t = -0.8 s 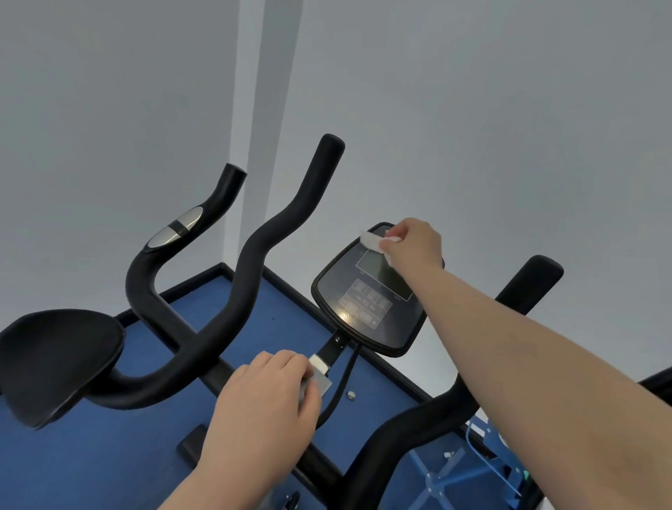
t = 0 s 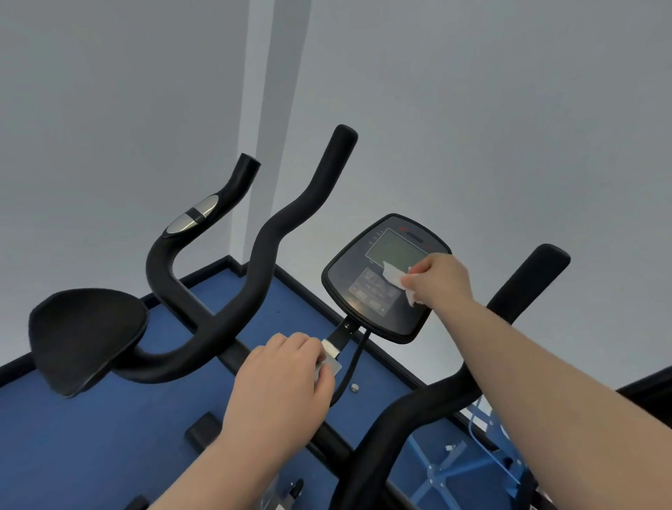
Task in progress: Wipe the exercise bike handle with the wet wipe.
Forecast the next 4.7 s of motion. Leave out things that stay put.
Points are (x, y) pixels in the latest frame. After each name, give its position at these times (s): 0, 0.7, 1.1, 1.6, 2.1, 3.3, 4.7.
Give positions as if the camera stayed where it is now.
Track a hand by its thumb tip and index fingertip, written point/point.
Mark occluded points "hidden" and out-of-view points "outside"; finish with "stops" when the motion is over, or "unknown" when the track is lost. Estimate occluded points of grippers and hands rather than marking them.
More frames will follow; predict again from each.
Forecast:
white wet wipe: (398, 279) (350, 320) (322, 337) (329, 325) (331, 332) (334, 338) (292, 371)
left hand: (330, 354)/(327, 361) (323, 350)/(325, 351) (320, 353)/(320, 362) (325, 349)/(324, 357) (324, 354)/(322, 366) (324, 351)/(322, 356) (260, 388)/(271, 361)
right hand: (414, 282)/(409, 277) (358, 316)/(356, 309) (341, 333)/(328, 331) (358, 367)/(341, 318) (354, 368)/(346, 327) (343, 358)/(342, 349) (322, 371)/(316, 378)

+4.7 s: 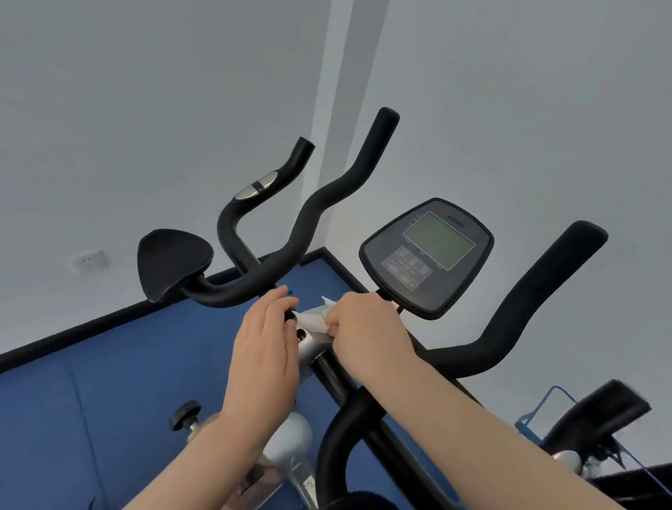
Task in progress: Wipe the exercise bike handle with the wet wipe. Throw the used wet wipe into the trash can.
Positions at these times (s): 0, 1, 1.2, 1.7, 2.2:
white wet wipe: (317, 317) outside outside hidden hidden
left hand: (286, 318)/(300, 303) outside outside unknown
right hand: (343, 322)/(337, 327) outside outside unknown

